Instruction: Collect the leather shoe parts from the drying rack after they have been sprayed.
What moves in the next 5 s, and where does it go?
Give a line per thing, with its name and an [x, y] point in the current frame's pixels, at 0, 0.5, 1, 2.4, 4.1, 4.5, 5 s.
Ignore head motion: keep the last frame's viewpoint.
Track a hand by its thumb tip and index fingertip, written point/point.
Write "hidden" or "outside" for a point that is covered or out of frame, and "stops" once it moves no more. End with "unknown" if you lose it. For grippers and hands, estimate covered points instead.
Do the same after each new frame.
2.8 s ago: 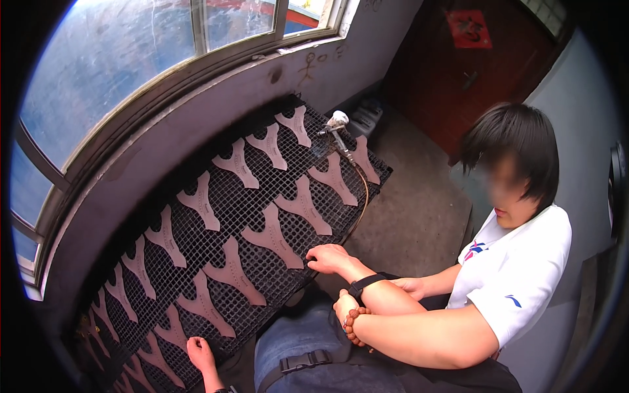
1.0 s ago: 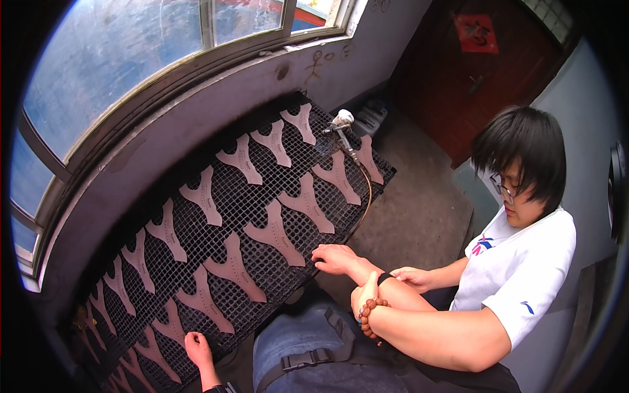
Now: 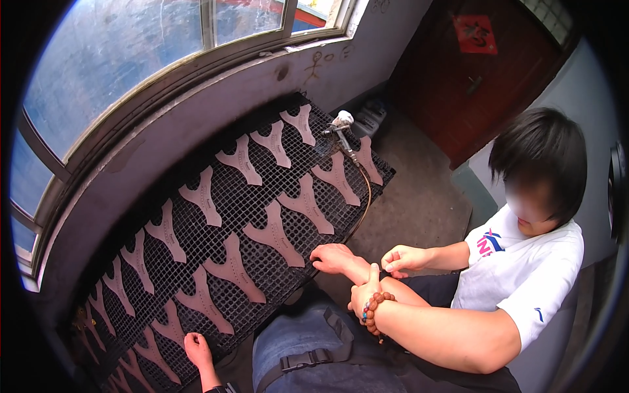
right hand: [318, 264]/[314, 259] [315, 262]/[312, 258] [305, 235]/[301, 232] [314, 233]/[313, 228] [319, 255]/[317, 245] stops

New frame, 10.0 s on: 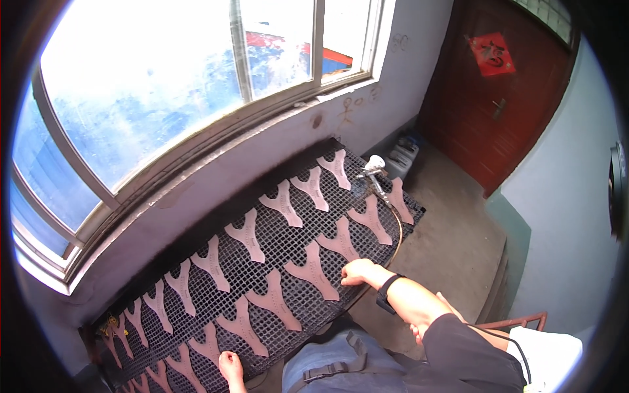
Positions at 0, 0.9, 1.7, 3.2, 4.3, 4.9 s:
left hand: [233, 355]/[233, 357] [233, 359]/[232, 359] [103, 355]/[99, 353] [48, 270]/[38, 256] [56, 264]/[46, 249] [61, 269]/[50, 252]
right hand: [344, 284]/[346, 279] [381, 90]/[383, 91] [420, 143]/[421, 146] [369, 95]/[369, 91] [365, 98]/[368, 100] [366, 101]/[370, 104]

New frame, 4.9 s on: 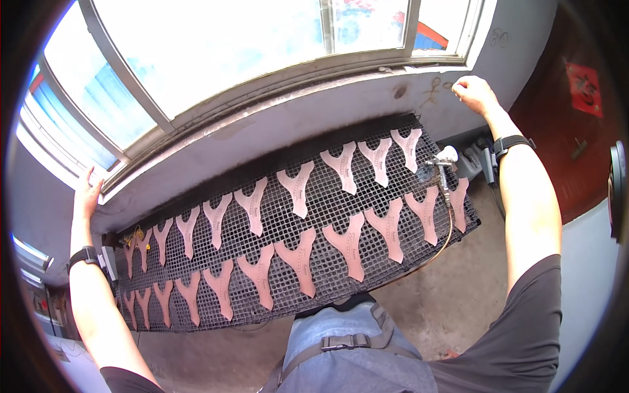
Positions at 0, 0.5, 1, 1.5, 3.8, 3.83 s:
left hand: [98, 180]/[91, 165] [98, 192]/[92, 178] [106, 200]/[101, 186] [217, 266]/[210, 253] [293, 306]/[295, 295] [293, 306]/[295, 296]
right hand: [455, 86]/[459, 90] [458, 98]/[457, 98] [461, 99]/[461, 100] [408, 206]/[406, 202] [360, 275]/[363, 270] [359, 275]/[362, 270]

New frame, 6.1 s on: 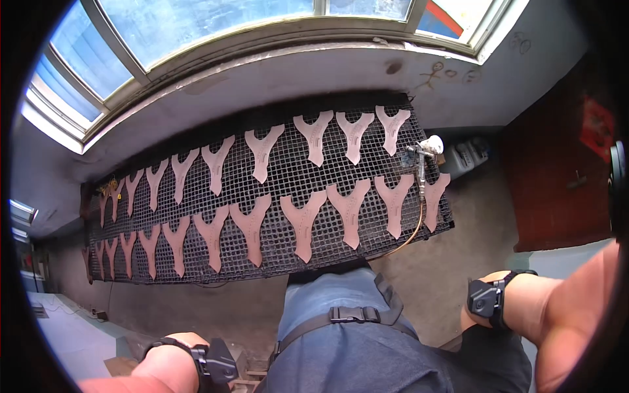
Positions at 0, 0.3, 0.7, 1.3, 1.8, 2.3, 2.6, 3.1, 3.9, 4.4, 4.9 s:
Y-shaped brown leather shoe part: [391, 126] [391, 126] [391, 126] [391, 126] [391, 126] [393, 129] [400, 127] [369, 136] [330, 142] [333, 135] [275, 150]
Y-shaped brown leather shoe part: [354, 133] [354, 133] [354, 133] [354, 133] [354, 133] [354, 133] [354, 133] [357, 132] [326, 140] [330, 135] [270, 151]
Y-shaped brown leather shoe part: [313, 133] [313, 133] [313, 133] [313, 133] [313, 133] [313, 133] [313, 133] [313, 133] [320, 138] [329, 134] [270, 151]

